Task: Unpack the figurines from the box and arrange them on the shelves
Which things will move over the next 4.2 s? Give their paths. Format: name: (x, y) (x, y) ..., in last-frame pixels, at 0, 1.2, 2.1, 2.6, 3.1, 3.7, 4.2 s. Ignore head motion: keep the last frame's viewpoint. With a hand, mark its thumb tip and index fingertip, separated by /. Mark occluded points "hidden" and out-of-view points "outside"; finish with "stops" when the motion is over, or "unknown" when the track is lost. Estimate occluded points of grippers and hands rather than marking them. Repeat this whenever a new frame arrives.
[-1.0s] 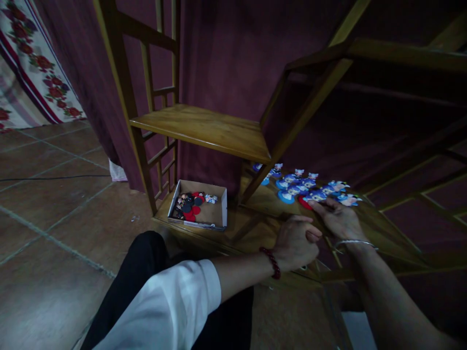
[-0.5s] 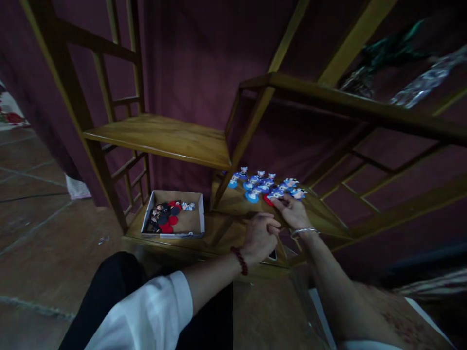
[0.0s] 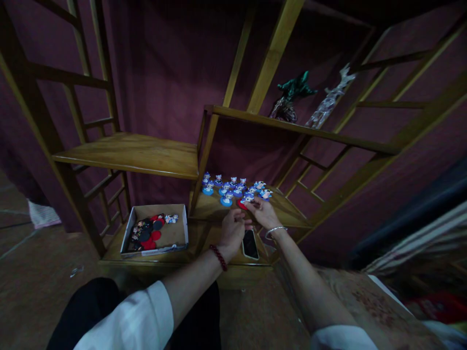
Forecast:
right hand: (245, 202)/(245, 203) (246, 214)/(246, 214) (242, 207)/(244, 208) unknown

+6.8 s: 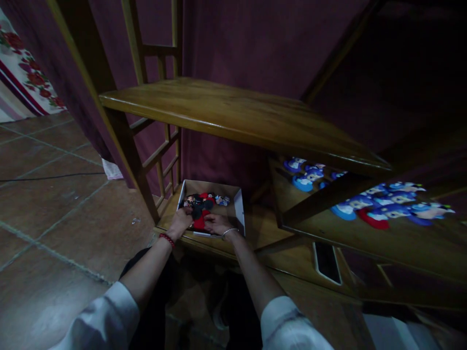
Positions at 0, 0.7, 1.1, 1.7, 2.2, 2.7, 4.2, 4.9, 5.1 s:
small white and light blue figurine: (222, 200) (222, 200) (222, 200) (222, 200) (222, 200) (222, 200) (227, 208) (226, 213) (225, 213)
left hand: (191, 217)/(193, 211) (197, 214)/(199, 211) (199, 214)/(200, 206) (201, 209)/(198, 206) (200, 211)/(202, 209) (209, 219)/(213, 216) (207, 217)/(211, 216) (212, 232)/(215, 234) (213, 232)/(215, 235)
right hand: (204, 224)/(202, 220) (212, 213)/(211, 210) (212, 210)/(213, 204) (208, 216)/(205, 215) (210, 215)/(209, 213) (218, 221)/(215, 219) (225, 211)/(228, 211) (229, 223)/(224, 220) (224, 225)/(219, 221)

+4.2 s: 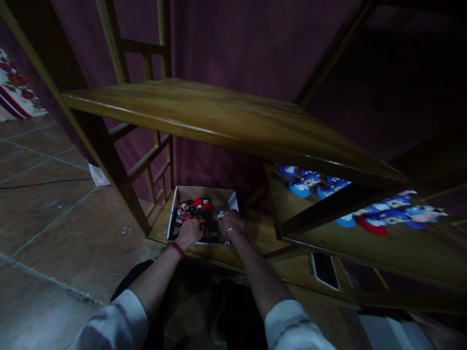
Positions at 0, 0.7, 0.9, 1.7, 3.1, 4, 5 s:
left hand: (201, 226)/(206, 223) (207, 242)/(211, 244) (208, 242)/(210, 245) (204, 220)/(207, 218) (213, 254)/(221, 251) (346, 308)/(364, 316) (428, 307)/(451, 309)
right hand: (220, 218)/(223, 218) (224, 231)/(219, 227) (219, 234)/(214, 230) (223, 222)/(219, 215) (236, 249)/(228, 246) (382, 319)/(357, 308) (394, 229)/(392, 212)

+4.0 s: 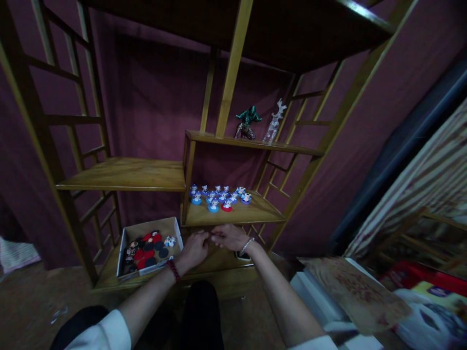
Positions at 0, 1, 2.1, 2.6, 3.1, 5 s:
blue and white cartoon figurine: (228, 204) (228, 203) (221, 225) (200, 237) (174, 248) (161, 240)
round red base: (227, 209) (226, 209) (218, 234) (197, 246) hidden hidden
left hand: (205, 242)/(213, 243) (225, 227)/(233, 225) (211, 234)/(212, 232) (193, 245)/(196, 239) unknown
right hand: (213, 238)/(210, 241) (227, 205)/(228, 199) (216, 230)/(218, 220) (196, 243)/(197, 233) (173, 252)/(171, 244) (159, 242)/(160, 239)

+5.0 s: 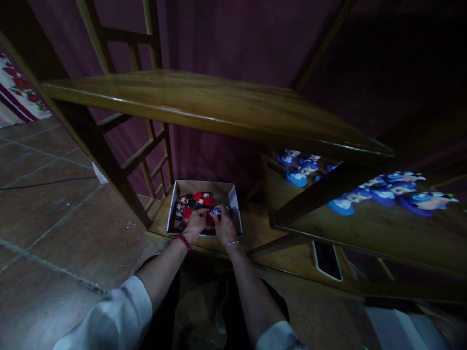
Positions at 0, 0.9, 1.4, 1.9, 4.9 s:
blue and white cartoon figurine: (216, 211) (225, 212) (227, 213) (228, 212) (221, 215)
left hand: (207, 215)/(212, 211) (214, 222)/(219, 220) (217, 229)/(221, 221) (213, 221)/(216, 208) (213, 229)/(217, 220)
right hand: (214, 214)/(214, 210) (223, 216)/(224, 211) (226, 217)/(226, 211) (225, 215)/(225, 209) (220, 219)/(219, 213)

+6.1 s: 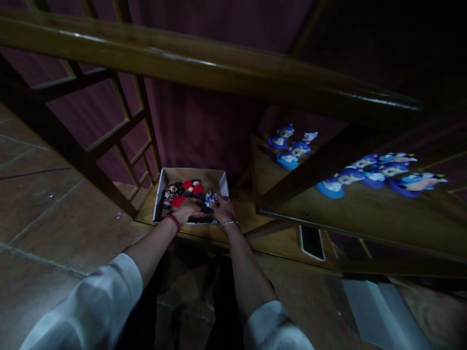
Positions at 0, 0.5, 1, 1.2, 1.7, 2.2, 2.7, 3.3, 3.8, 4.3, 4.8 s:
blue and white cartoon figurine: (213, 201) (211, 202) (209, 204) (208, 206) (207, 207) (206, 208) (205, 207) (208, 209) (222, 229) (269, 261) (389, 309)
round black base: hidden hidden hidden hidden hidden hidden (198, 207) (199, 212) (212, 233) (257, 264) (366, 309)
left hand: (202, 211)/(204, 204) (202, 211)/(205, 205) (200, 212)/(204, 206) (198, 211)/(203, 208) (201, 211)/(203, 210) (200, 211)/(203, 208) (196, 207)/(202, 205) (200, 217)/(206, 209) (216, 241)/(221, 235) (256, 272)/(263, 265) (366, 326)/(379, 310)
right hand: (211, 203)/(211, 199) (210, 205)/(209, 201) (208, 206)/(207, 202) (208, 208)/(205, 204) (205, 211)/(203, 208) (206, 211)/(203, 207) (205, 210)/(202, 205) (208, 214)/(205, 202) (223, 238)/(220, 221) (270, 275)/(266, 250) (388, 322)/(376, 290)

